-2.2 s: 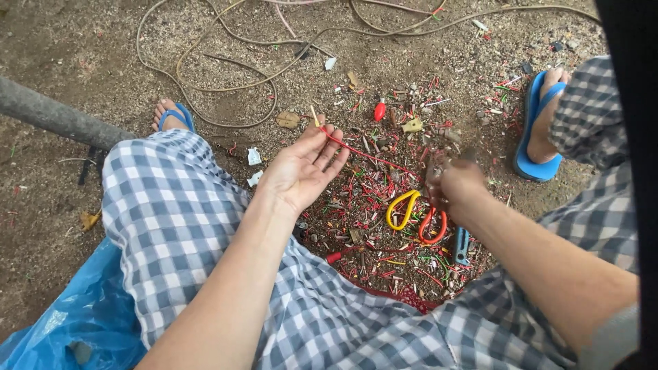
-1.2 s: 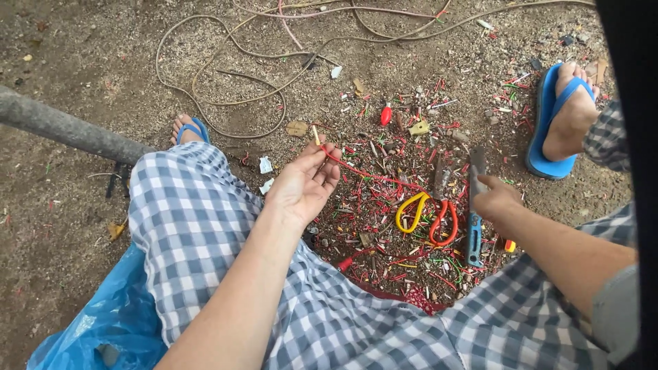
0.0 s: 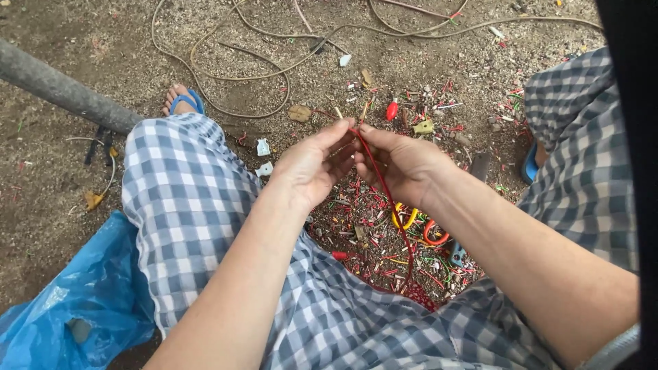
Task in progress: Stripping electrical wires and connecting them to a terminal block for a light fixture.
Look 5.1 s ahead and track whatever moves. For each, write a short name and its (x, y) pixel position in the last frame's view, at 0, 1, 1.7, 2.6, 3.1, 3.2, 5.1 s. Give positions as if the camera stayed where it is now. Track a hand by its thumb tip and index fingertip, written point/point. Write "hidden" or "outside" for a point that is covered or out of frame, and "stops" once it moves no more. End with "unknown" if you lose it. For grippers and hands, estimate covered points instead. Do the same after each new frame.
red wire with brass pins: (388, 192) (393, 212) (400, 212) (414, 236) (421, 235) (420, 235) (425, 200)
white plug base half: (264, 170) (264, 170) (264, 170) (264, 170) (264, 170) hidden (306, 131)
left hand: (349, 120)/(351, 121) (359, 123)/(356, 127) (358, 138)/(358, 137) (365, 151)/(361, 149) (354, 129)/(350, 142) (335, 120)/(337, 136) (298, 141)/(307, 114)
right hand: (361, 126)/(360, 135) (355, 147)/(358, 149) (371, 139)/(376, 147) (375, 152)/(373, 160) (387, 152)/(384, 157) (388, 151)/(386, 157) (412, 112)/(410, 122)

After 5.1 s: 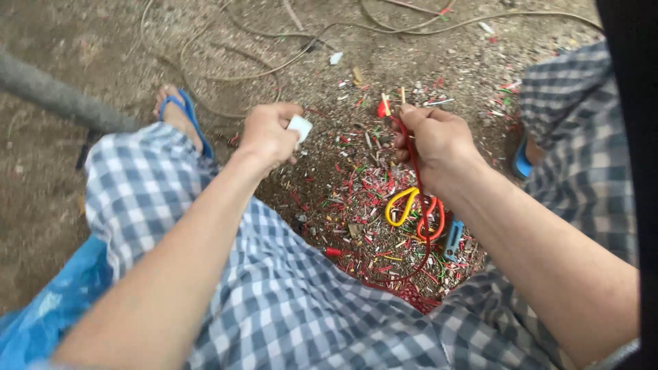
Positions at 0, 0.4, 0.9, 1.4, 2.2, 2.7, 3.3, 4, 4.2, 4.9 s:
red wire with brass pins: (422, 195) (417, 193) (418, 199) (420, 214) (398, 176) (404, 193) (398, 206) (397, 206) (397, 207) (390, 218)
white plug base half: (299, 128) (348, 130) (362, 129) (368, 133) (370, 137) (367, 144) (362, 146) (365, 148) (365, 148) (367, 159)
left hand: (293, 140)/(301, 113) (351, 115)/(351, 104) (358, 126)/(362, 108) (371, 135)/(373, 120) (370, 135)/(371, 120) (364, 137)/(371, 128) (363, 131)/(369, 122) (367, 135)/(373, 125) (365, 127)/(370, 119) (355, 134)/(358, 133)
right hand: (406, 107)/(404, 118) (405, 104)/(401, 113) (380, 112)/(382, 120) (382, 122)/(384, 129) (380, 127)/(386, 133) (374, 132)/(380, 136) (377, 130)/(376, 140) (370, 125)/(377, 135) (371, 123)/(377, 131) (369, 140)/(377, 146)

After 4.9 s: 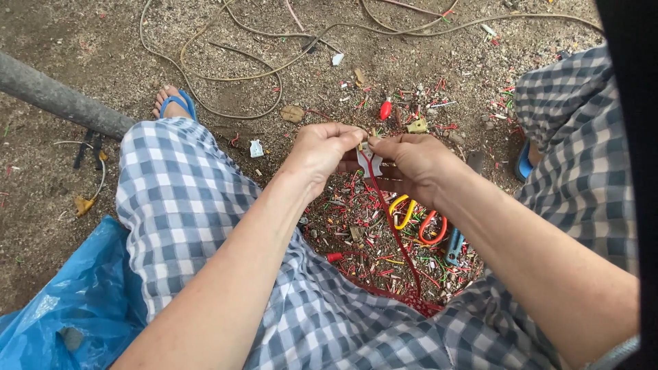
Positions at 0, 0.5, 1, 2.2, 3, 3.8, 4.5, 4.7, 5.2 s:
red wire with brass pins: (391, 220) (397, 218) (406, 209) (388, 210) (388, 214) (386, 215) (383, 211) stops
white plug base half: (369, 160) (372, 156) (375, 151) (376, 152) (374, 158) (366, 153) (358, 148) stops
left hand: (357, 134)/(359, 133) (361, 130)/(359, 124) (373, 137)/(375, 124) (366, 137)/(369, 131) (369, 140)/(367, 138) (373, 142)/(365, 133) (367, 137)/(360, 125) (363, 134)/(355, 124) (358, 133)/(350, 127)
right hand: (371, 140)/(378, 146) (375, 133)/(381, 141) (385, 129)/(388, 135) (374, 128)/(378, 133) (382, 135)/(386, 138) (383, 122)/(375, 127) (374, 132)/(374, 138) (371, 132)/(371, 137) (359, 138)/(360, 137)

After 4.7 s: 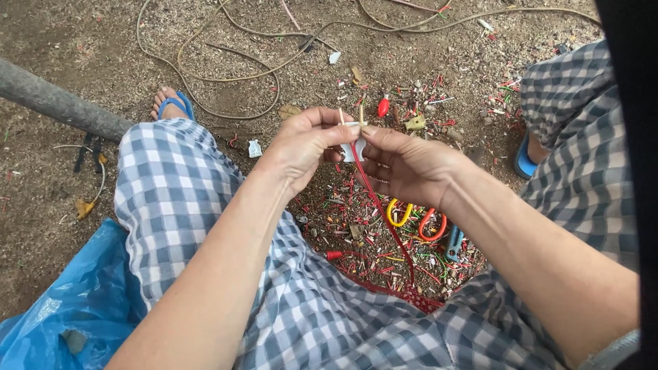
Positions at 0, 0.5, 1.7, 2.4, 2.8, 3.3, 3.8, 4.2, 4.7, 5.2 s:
red wire with brass pins: (379, 207) (381, 208) (396, 214) (393, 211) (406, 208) (407, 208) (404, 200) (403, 199) (405, 193) (401, 211)
white plug base half: (353, 145) (350, 145) (366, 148) (365, 148) (371, 146) (373, 150) (370, 123) (371, 104) (371, 104) (370, 156)
left hand: (359, 132)/(350, 122) (354, 131)/(346, 125) (356, 134)/(355, 139) (355, 131)/(359, 127) (360, 128)/(361, 121) (362, 133)/(361, 132) (364, 114)/(360, 93) (369, 105)/(356, 72) (371, 114)/(358, 79) (358, 141)/(359, 138)
right hand: (367, 129)/(367, 134) (354, 136)/(356, 135) (354, 149)/(370, 147) (369, 128)/(371, 136) (374, 124)/(376, 134) (373, 130)/(379, 136) (381, 109)/(376, 108) (384, 103)/(371, 93) (382, 109)/(366, 100) (371, 136)/(374, 144)

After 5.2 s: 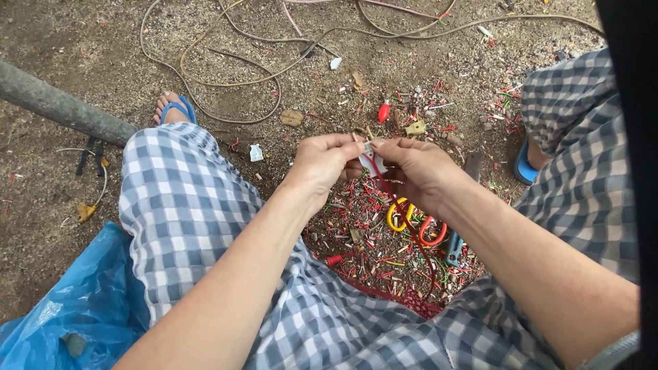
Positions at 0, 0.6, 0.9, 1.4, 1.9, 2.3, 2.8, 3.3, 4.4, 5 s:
red wire with brass pins: (402, 214) (408, 216) (410, 218) (411, 217) (412, 215) (413, 211) (414, 210) (424, 211) (421, 210) (415, 210)
white plug base half: (371, 159) (370, 158) (371, 155) (370, 156) (376, 152) (383, 151) (385, 152) (398, 153) (389, 150) (385, 158)
left hand: (360, 145)/(360, 142) (359, 144)/(360, 141) (362, 146)/(362, 144) (363, 142)/(363, 142) (355, 124)/(345, 129) (351, 101)/(345, 98) (331, 164)/(335, 147) (318, 202)/(321, 193) (240, 212)/(233, 208) (255, 216)/(243, 217)
right hand: (373, 140)/(375, 148) (366, 152)/(370, 152) (366, 159)/(369, 151) (364, 160)/(371, 151) (371, 156)/(378, 147) (378, 155)/(386, 148) (382, 153)/(390, 149) (396, 153)/(402, 150) (383, 148)/(394, 147) (380, 157)/(388, 157)

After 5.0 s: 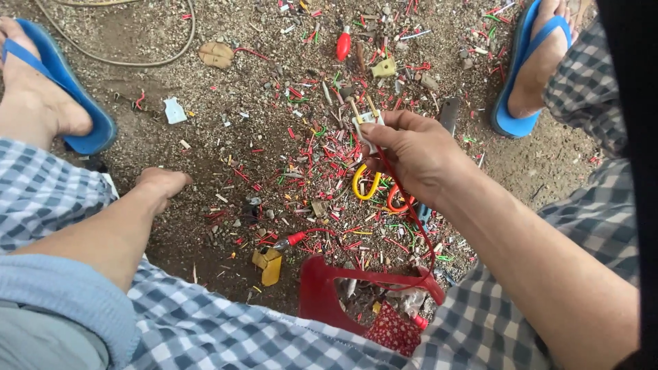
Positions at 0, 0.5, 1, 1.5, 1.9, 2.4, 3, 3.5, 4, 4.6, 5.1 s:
red wire with brass pins: (408, 206) (413, 205) (418, 207) (415, 211) (418, 229) (423, 233) (425, 230) (429, 234) (431, 229) (425, 222) (439, 231)
white plug base half: (369, 127) (373, 124) (381, 115) (385, 128) (389, 131) (392, 147) (383, 145) (382, 145) (380, 135) (380, 131) (403, 139)
white plug cover half: hidden hidden (250, 85) (345, 156) (393, 168) (416, 170) (402, 165) (401, 171) (401, 165) (404, 161) (436, 182)
left hand: (189, 183)/(173, 182) (156, 166)/(148, 168) (240, 70)/(240, 47) (326, 116)/(327, 73) (345, 121)/(350, 87) (373, 127)/(360, 101) (368, 118)/(357, 100) (362, 123)/(355, 105) (353, 112)/(346, 97) (360, 111)/(350, 92) (389, 128)/(387, 90)
right hand: (363, 130)/(371, 123) (368, 127)/(376, 119) (376, 121)/(382, 111) (383, 140)/(390, 121) (384, 144)/(389, 120) (382, 142)/(388, 115) (383, 146)/(385, 119) (383, 166)/(381, 127) (397, 189)/(377, 126) (399, 151)/(385, 113) (416, 124)/(403, 102)

